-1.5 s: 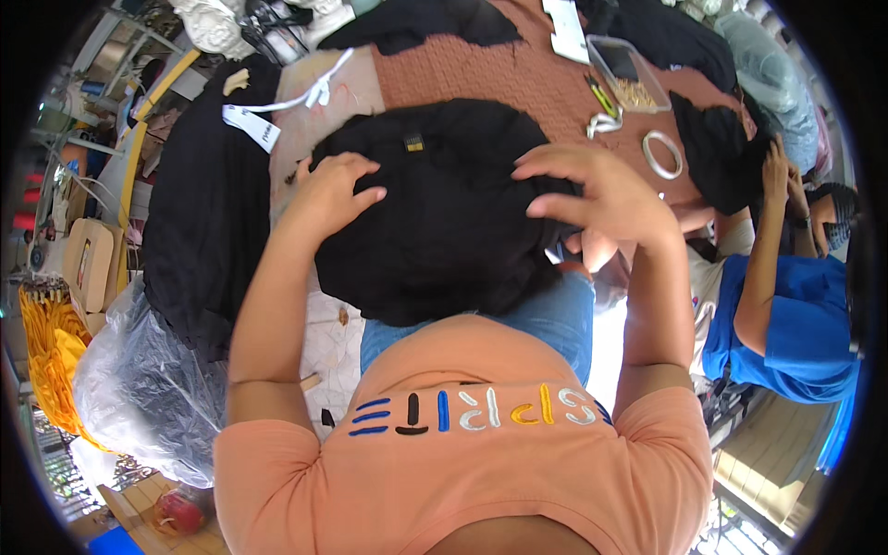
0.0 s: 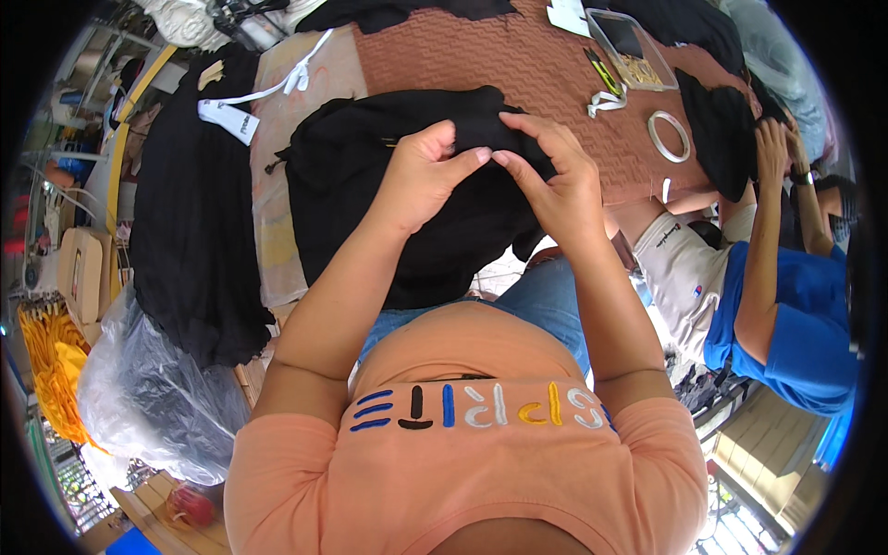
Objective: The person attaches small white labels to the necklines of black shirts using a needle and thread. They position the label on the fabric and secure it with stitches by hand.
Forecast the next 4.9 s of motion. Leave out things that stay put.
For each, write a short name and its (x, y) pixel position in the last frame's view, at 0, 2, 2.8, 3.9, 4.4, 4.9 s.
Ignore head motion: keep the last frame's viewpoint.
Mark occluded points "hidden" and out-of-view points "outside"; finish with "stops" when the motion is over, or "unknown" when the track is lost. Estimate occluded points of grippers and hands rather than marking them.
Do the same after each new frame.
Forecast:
black shirt with yellow neck tag: (409, 208) (373, 233) (420, 209) (379, 203) (385, 209) (389, 214)

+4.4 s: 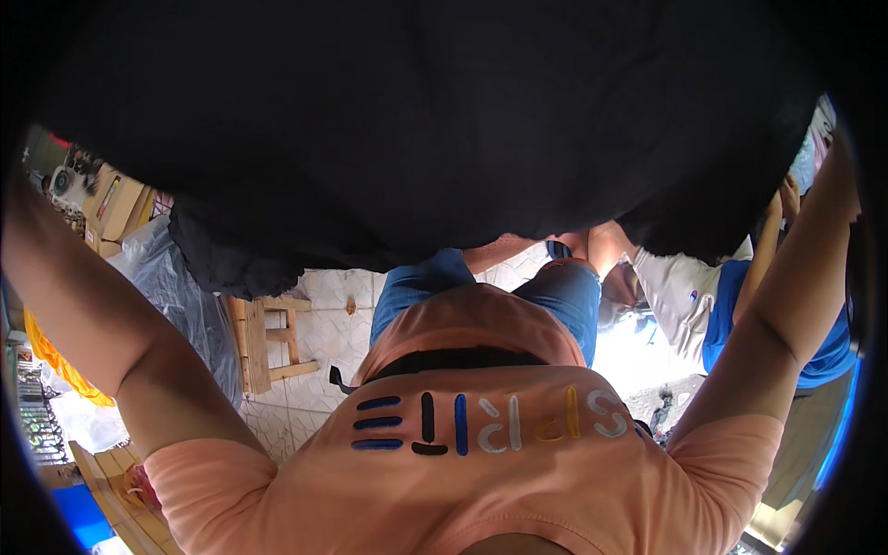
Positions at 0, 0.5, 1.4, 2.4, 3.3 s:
black shirt with yellow neck tag: (445, 122) (445, 133) (469, 179) (472, 163) (478, 154)

